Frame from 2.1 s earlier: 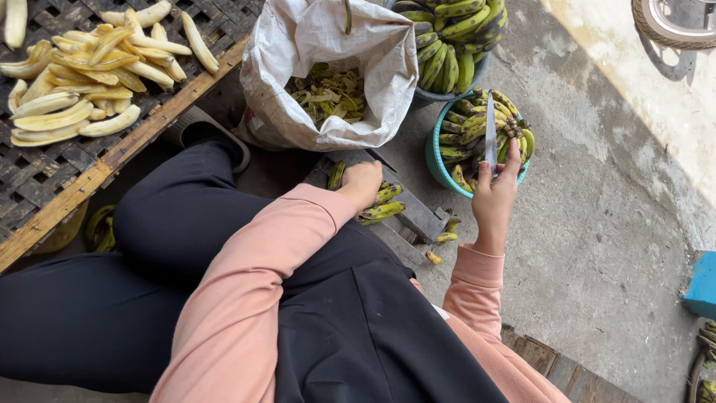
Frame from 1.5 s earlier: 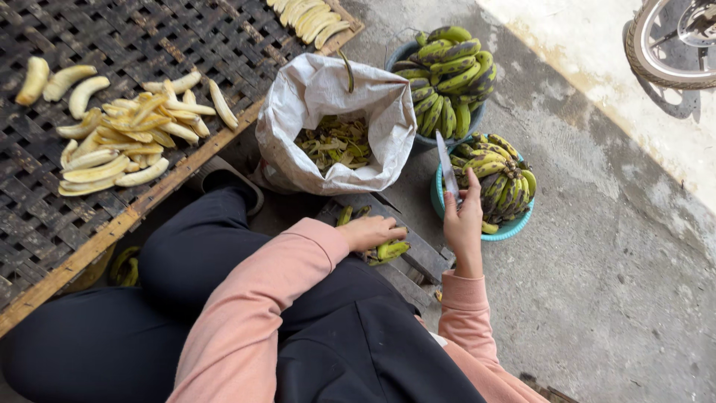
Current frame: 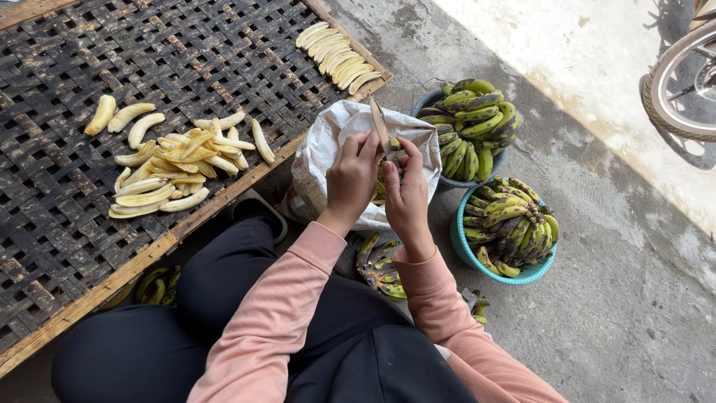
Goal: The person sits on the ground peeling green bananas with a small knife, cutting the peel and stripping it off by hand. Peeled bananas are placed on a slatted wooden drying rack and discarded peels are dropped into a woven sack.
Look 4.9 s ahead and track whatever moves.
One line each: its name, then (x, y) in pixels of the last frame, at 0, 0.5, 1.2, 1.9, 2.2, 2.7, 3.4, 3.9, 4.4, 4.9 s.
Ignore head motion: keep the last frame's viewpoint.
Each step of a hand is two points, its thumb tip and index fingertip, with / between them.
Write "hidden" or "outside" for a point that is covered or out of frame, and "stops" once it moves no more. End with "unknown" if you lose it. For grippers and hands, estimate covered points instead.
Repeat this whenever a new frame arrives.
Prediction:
small kitchen knife: (381, 134) (396, 162) (394, 108) (406, 112) (393, 127) (459, 128) (373, 147) (303, 163) (303, 148) (287, 125)
small banana: (388, 146) (329, 111) (365, 123) (368, 139) (365, 141) (339, 135) (319, 138) (288, 138) (306, 144) (304, 151)
left hand: (380, 152)/(378, 132) (335, 117)/(321, 95) (366, 133)/(368, 123) (362, 127)/(370, 123) (359, 133)/(373, 143) (347, 129)/(350, 116) (306, 111)/(322, 109) (261, 119)/(277, 111) (281, 117)/(297, 114) (287, 131)/(302, 119)
right hand: (388, 162)/(400, 140) (408, 145)/(390, 158) (384, 129)/(383, 130) (381, 126)/(379, 125) (380, 133)/(382, 136) (433, 121)/(428, 119) (379, 149)/(390, 131) (329, 184)/(317, 153) (331, 174)/(320, 145) (319, 162)/(309, 135)

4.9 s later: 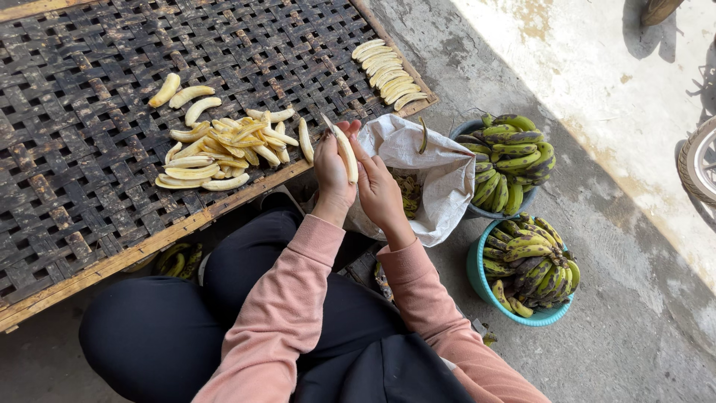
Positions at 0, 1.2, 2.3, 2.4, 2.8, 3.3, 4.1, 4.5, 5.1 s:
small kitchen knife: (332, 128) (548, 232) (481, 228) (468, 216) (407, 156) (429, 163) (418, 162) (482, 116) (435, 140)
small banana: (347, 153) (184, 126) stops
small banana: hidden (422, 291) (439, 213) (423, 180) (417, 165) (408, 152) (392, 136) (393, 146) (404, 164)
left hand: (329, 133)/(345, 125) (414, 309)/(428, 289) (450, 217)/(445, 201) (437, 192)/(433, 175) (405, 172)/(409, 156) (406, 152)/(412, 134) (393, 139)/(391, 123) (391, 140)/(405, 138) (396, 148)/(402, 155)
right hand: (356, 167)/(351, 141) (531, 256)/(572, 239) (482, 224)/(505, 202) (464, 213)/(484, 188) (413, 185)/(433, 157) (443, 160)/(421, 162) (408, 163)/(413, 151) (467, 137)/(468, 134) (417, 151)/(412, 156)

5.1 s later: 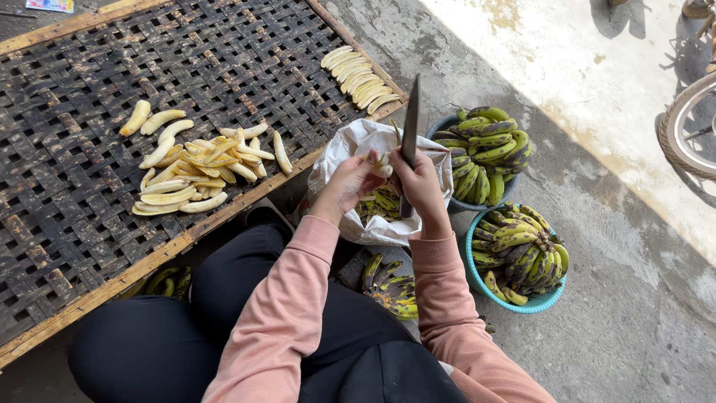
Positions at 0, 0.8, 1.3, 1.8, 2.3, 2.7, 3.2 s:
small kitchen knife: (409, 140) (449, 137) (332, 174) (337, 172) (327, 144) (287, 137) (448, 169)
small banana: (383, 167) (354, 148) (325, 151) (333, 151) (341, 158) (307, 158) hidden
left hand: (373, 152)/(382, 158) (358, 137)/(358, 128) (297, 128)/(318, 117) (310, 126)/(329, 118) (329, 139)/(341, 131) (292, 134)/(309, 129) (255, 111)/(216, 110)
right hand: (393, 153)/(390, 158) (433, 150)/(440, 138) (354, 197)/(347, 169) (355, 192)/(348, 165) (349, 177)/(346, 150) (323, 169)/(317, 134) (449, 195)/(479, 165)

